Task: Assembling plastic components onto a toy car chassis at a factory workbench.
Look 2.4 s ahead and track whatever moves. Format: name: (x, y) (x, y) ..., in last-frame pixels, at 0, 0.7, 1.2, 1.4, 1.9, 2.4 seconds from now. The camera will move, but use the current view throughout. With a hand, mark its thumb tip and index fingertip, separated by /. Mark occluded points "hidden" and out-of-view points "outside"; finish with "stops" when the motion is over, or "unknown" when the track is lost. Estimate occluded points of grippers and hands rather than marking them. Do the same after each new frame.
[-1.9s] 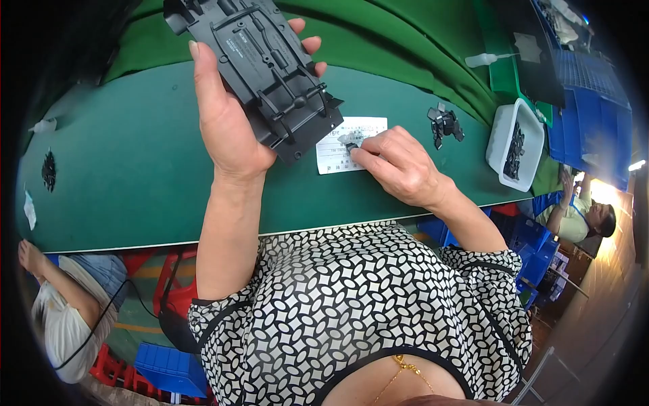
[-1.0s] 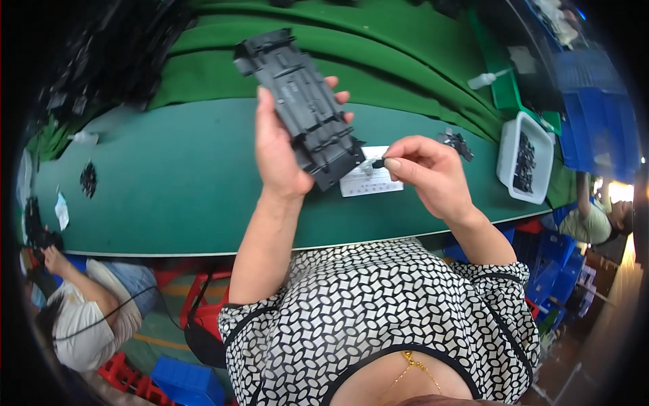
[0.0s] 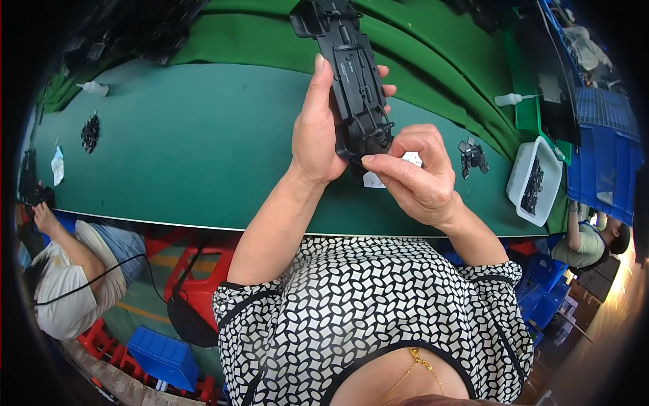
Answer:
black toy car chassis: (350, 76) (360, 78) (354, 75) (333, 66) stops
small black plastic piece: (357, 167) (356, 169) (351, 164) (348, 157) (346, 161) (341, 161)
left hand: (312, 57)/(371, 57) (325, 58)/(382, 66) (315, 62)/(374, 59) (298, 75)/(348, 45) (308, 100)/(342, 44) (301, 100)/(339, 46)
right hand: (381, 169)/(370, 159) (383, 172)/(369, 166) (374, 172)/(363, 163) (388, 168)/(390, 158) (360, 165)/(354, 179) (356, 166)/(351, 180)

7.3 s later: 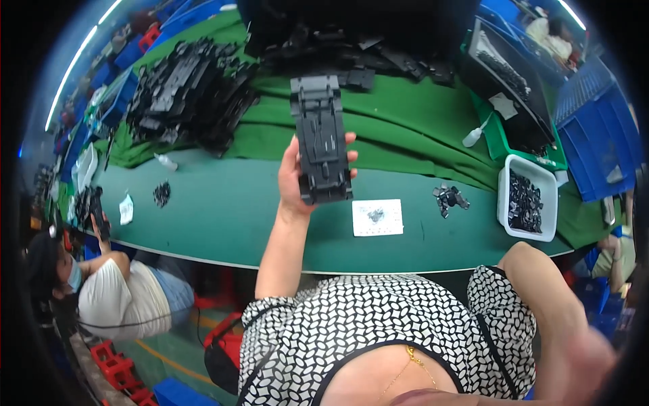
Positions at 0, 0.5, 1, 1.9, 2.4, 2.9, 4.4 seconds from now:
black toy car chassis: (321, 139) (375, 192) (351, 161) (321, 169) (324, 160) (319, 161) (325, 163)
small black plastic piece: hidden hidden hidden (445, 216) (392, 210) (379, 211) (377, 213)
left hand: (297, 133)/(342, 122) (346, 177)/(385, 188) (317, 171)/(340, 142) (279, 156)/(318, 133) (282, 150)/(330, 134) (281, 147)/(331, 136) (287, 144)/(336, 140)

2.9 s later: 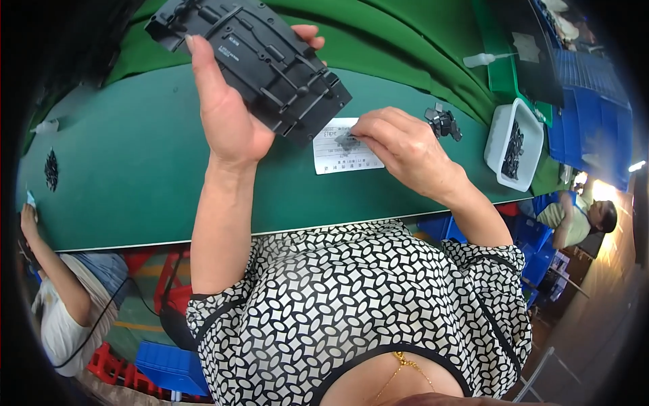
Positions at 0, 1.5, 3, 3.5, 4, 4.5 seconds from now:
black toy car chassis: (256, 59) (268, 61) hidden (258, 55) (267, 59) (276, 57)
small black plastic piece: (351, 135) (345, 136) (350, 141) (358, 145) (379, 129) (362, 117)
right hand: (367, 138)/(361, 128) (367, 149)/(357, 135) (366, 143)/(362, 137) (366, 146)/(362, 140) (390, 132)/(386, 126) (388, 133)/(385, 121)

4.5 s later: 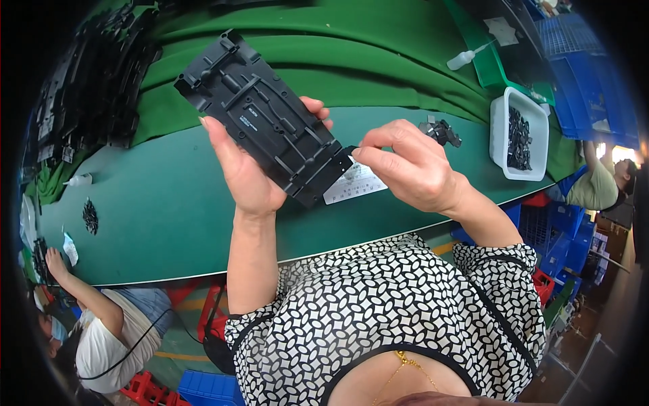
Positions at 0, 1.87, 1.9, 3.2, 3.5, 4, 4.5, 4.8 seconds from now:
black toy car chassis: (265, 118) (242, 152) (246, 149) (250, 129) (250, 127) (250, 127) (252, 126) (257, 124)
small black plastic piece: (348, 151) (341, 151) (342, 150) (321, 154) (321, 152) (322, 152) stops
left hand: (196, 124)/(294, 93) (182, 219)/(239, 89) (183, 220)/(240, 90) (182, 143)/(248, 83) (185, 138)/(251, 81) (183, 139)/(255, 84) (185, 138)/(260, 86) (185, 137)/(267, 88)
right hand: (376, 160)/(367, 151) (355, 162)/(346, 175) (352, 161)/(344, 177) (451, 142)/(453, 134) (445, 143)/(447, 134) (443, 142)/(445, 132) (443, 145)/(447, 134) (449, 145)/(449, 138)

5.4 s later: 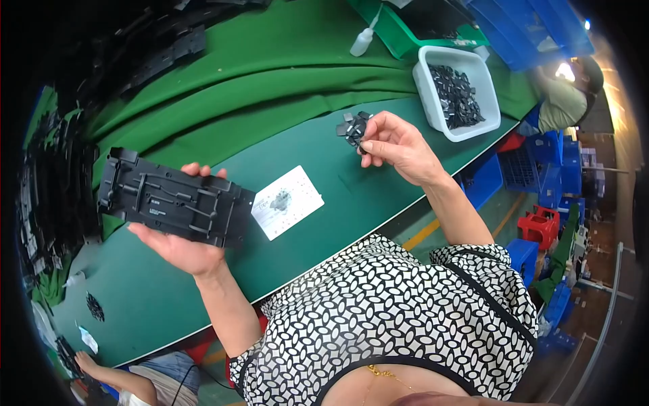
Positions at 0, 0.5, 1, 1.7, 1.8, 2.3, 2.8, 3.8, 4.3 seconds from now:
small black plastic piece: (247, 195) (252, 196) (243, 198) (235, 180) stops
small black plastic piece: (362, 148) (341, 159) (298, 179) (286, 190) (286, 190) (289, 195) (286, 194) (287, 201) (276, 197)
left hand: (130, 233)/(158, 166) (134, 232)/(165, 166) (139, 218)/(159, 166) (135, 214)/(162, 156) (135, 214)/(164, 155) (133, 212)/(167, 152) (134, 211)/(168, 151) unknown
right hand: (367, 145)/(364, 141) (344, 161)/(335, 156) (305, 177)/(295, 170) (295, 189)/(289, 182) (293, 186)/(289, 179) (298, 191)/(298, 184) (294, 193)/(295, 186) (293, 198)/(295, 191) (287, 196)/(286, 190)

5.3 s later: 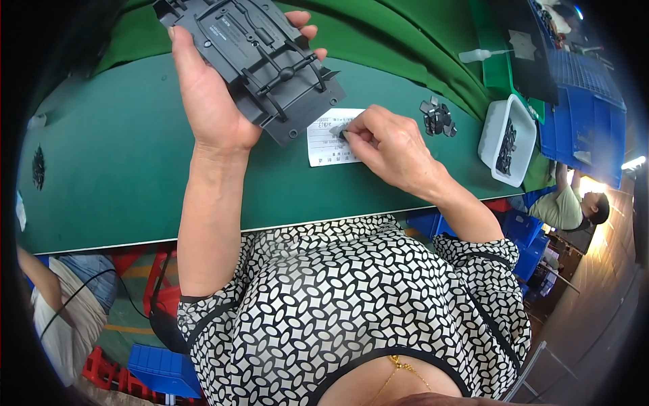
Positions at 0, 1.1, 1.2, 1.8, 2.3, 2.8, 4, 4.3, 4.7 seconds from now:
small black plastic piece: hidden (321, 77) (323, 78) (328, 80) (329, 82) stops
small black plastic piece: (344, 135) (361, 128) (351, 137) (347, 135) (350, 144) (350, 131) (338, 136) (338, 138) (342, 133)
right hand: (354, 136)/(358, 132) (369, 133)/(370, 126) (364, 147)/(364, 140) (362, 149)/(362, 144) (365, 153)/(366, 147) (362, 143)/(363, 138) (355, 148)/(352, 141) (354, 149)/(352, 141) (358, 146)/(357, 141)

